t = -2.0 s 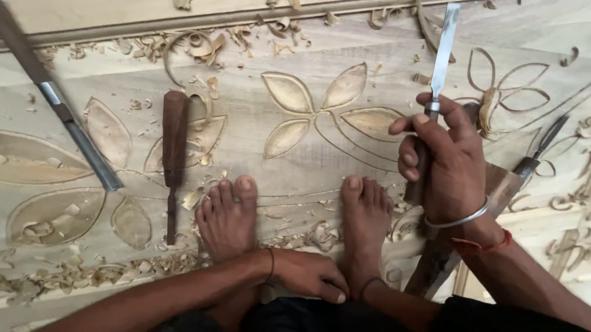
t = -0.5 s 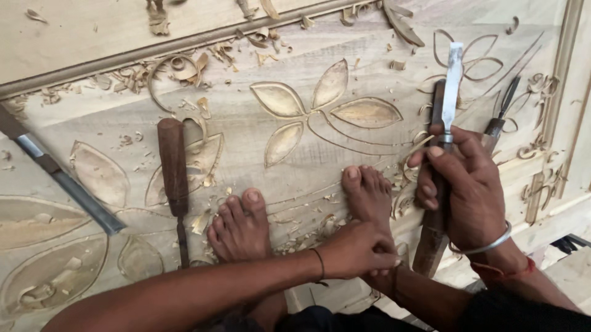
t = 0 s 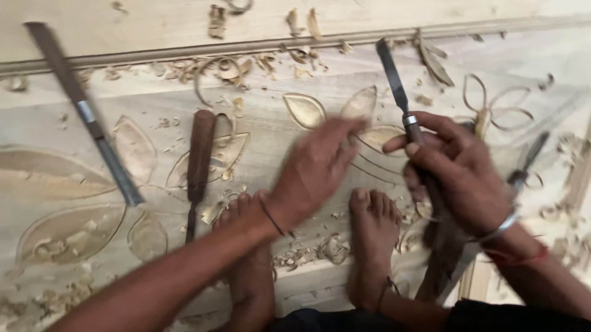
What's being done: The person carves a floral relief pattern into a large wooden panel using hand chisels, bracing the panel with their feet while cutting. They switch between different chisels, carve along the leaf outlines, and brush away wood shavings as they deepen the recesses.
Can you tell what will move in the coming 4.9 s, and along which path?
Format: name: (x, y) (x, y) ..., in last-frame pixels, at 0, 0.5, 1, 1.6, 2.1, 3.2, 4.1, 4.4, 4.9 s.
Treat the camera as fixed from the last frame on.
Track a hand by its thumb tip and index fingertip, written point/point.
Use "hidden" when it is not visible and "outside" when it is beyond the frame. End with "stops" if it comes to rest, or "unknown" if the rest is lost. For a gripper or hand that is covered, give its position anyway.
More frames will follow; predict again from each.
flat steel chisel with dark wooden handle and silver ferrule: (409, 121) (423, 53) (444, 37) (432, 57) (439, 52) (448, 67) (448, 64) (443, 64) (430, 61)
left hand: (360, 149)/(365, 123) (400, 72)/(396, 80) (424, 66)/(432, 36) (422, 79)/(424, 47) (459, 51)/(460, 29) (458, 71)/(464, 50) (462, 69)/(461, 53) (457, 71)/(453, 61) (450, 62)/(452, 33)
right hand: (413, 149)/(407, 120) (499, 39)/(457, 48) (491, 24)/(464, 39) (349, 209)/(353, 215) (351, 214)/(354, 218) stops

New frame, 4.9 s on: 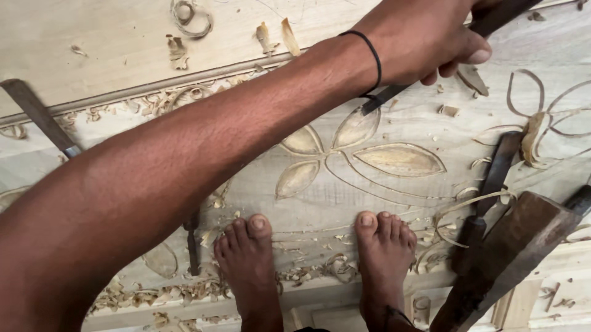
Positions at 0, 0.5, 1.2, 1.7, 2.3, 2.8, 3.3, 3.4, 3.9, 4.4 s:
flat steel chisel with dark wooden handle and silver ferrule: (466, 41) (456, 39) (431, 37) (403, 39) (405, 43) (441, 32) (433, 33) (432, 31) (409, 36) (401, 38)
left hand: (490, 49)/(498, 3) (477, 52)/(478, 24) (444, 43)/(431, 42) (425, 45)/(418, 26) (426, 49)/(419, 32) (466, 42)/(465, 4) (458, 36)/outside (449, 39)/(448, 12) (433, 36)/(431, 5) (421, 42)/(408, 39)

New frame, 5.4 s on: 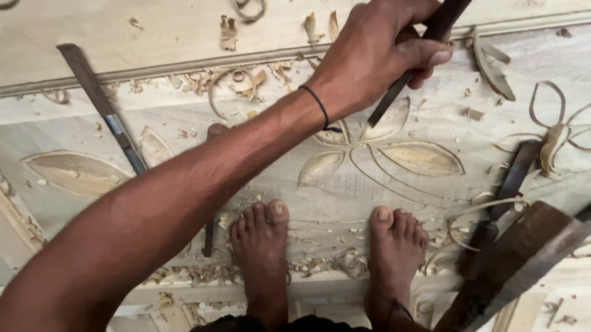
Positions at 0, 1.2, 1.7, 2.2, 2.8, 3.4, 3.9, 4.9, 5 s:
flat steel chisel with dark wooden handle and silver ferrule: (425, 46) (413, 52) (406, 58) (405, 66) (403, 74) (358, 169) (307, 184) (308, 178) (309, 179)
left hand: (447, 46)/(440, 38) (429, 60)/(422, 53) (421, 66)/(418, 57) (423, 75)/(418, 65) (392, 101)/(393, 75) (325, 198)/(321, 167) (294, 210)/(299, 176) stops
right hand: (381, 221)/(385, 221) (381, 222)/(387, 220) (381, 218)/(386, 218) (383, 216)/(388, 217) (390, 183)/(399, 175) (354, 187)/(340, 180) (329, 166)/(318, 176) (330, 157)/(314, 170) (331, 155)/(316, 171)

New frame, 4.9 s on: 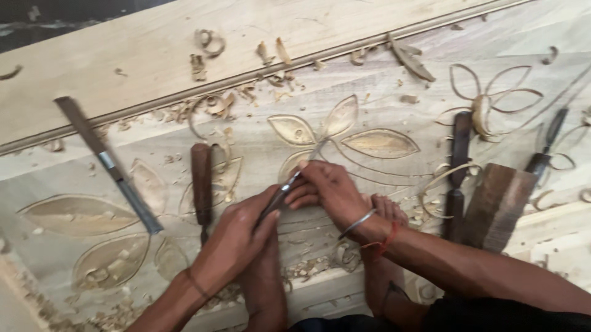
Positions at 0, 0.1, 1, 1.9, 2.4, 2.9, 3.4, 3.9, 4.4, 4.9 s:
flat steel chisel with dark wooden handle and silver ferrule: (288, 185) (289, 186) (291, 189) (292, 190) (284, 192) (296, 185) (293, 188) (297, 186) (302, 189) (296, 188)
left hand: (276, 214)/(277, 184) (277, 216)/(278, 186) (279, 221)/(283, 189) (282, 222)/(286, 189) (281, 213)/(282, 184) (284, 213)/(286, 184) (292, 211)/(293, 180) (288, 216)/(289, 184) (295, 221)/(294, 188) (292, 214)/(295, 179)
right hand: (304, 163)/(293, 180) (305, 162)/(295, 180) (306, 165)/(295, 180) (308, 164)/(295, 182) (306, 164)/(296, 178) (312, 157)/(298, 177) (314, 159)/(304, 178) (312, 157)/(300, 178) (314, 160)/(306, 180) (314, 157)/(305, 177)

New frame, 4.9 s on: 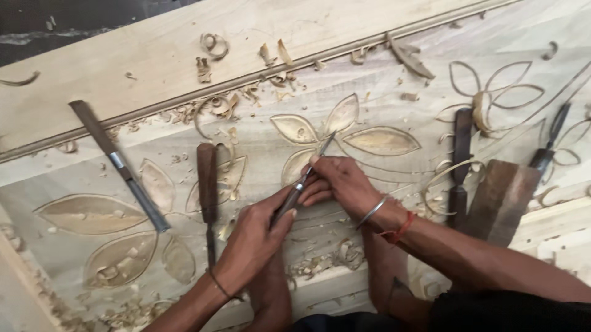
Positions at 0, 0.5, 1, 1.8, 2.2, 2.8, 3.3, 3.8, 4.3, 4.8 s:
flat steel chisel with dark wooden handle and silver ferrule: (300, 186) (308, 179) (310, 182) (319, 184) (321, 183) (325, 185) (330, 186) (333, 187) (335, 187) (328, 190)
left hand: (297, 212)/(299, 178) (301, 208)/(302, 176) (305, 211)/(304, 179) (319, 212)/(322, 207) (319, 204)/(324, 213) (326, 208)/(333, 210) (334, 207)/(338, 216) (341, 207)/(339, 218) (341, 203)/(347, 211) (335, 208)/(336, 216)
right hand: (318, 157)/(309, 176) (324, 152)/(313, 173) (324, 154)/(315, 175) (330, 153)/(322, 175) (331, 151)/(322, 174) (332, 154)/(325, 177) (337, 152)/(331, 173) (337, 152)/(333, 175) (339, 166)/(324, 183) (335, 165)/(321, 185)

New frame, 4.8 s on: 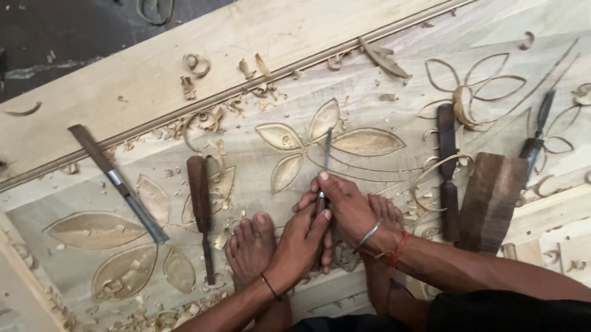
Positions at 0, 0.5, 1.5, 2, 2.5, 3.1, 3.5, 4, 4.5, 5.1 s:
flat steel chisel with dark wooden handle and silver ferrule: (321, 195) (323, 194) (338, 190) (338, 190) (343, 189) (352, 188) (354, 189) (351, 190) (343, 194) (335, 192)
left hand: (329, 212)/(332, 220) (330, 210)/(333, 220) (349, 211)/(352, 219) (344, 209)/(345, 206) (351, 208)/(352, 202) (364, 210)/(367, 211) (365, 216)/(365, 209) (362, 215)/(362, 208) (352, 225)/(357, 222) (326, 201)/(313, 225)
right hand: (327, 170)/(315, 190) (328, 167)/(317, 186) (339, 163)/(331, 187) (339, 162)/(331, 188) (340, 162)/(336, 187) (347, 159)/(345, 185) (348, 160)/(347, 188) (346, 159)/(343, 185) (342, 165)/(333, 189) (340, 169)/(329, 189)

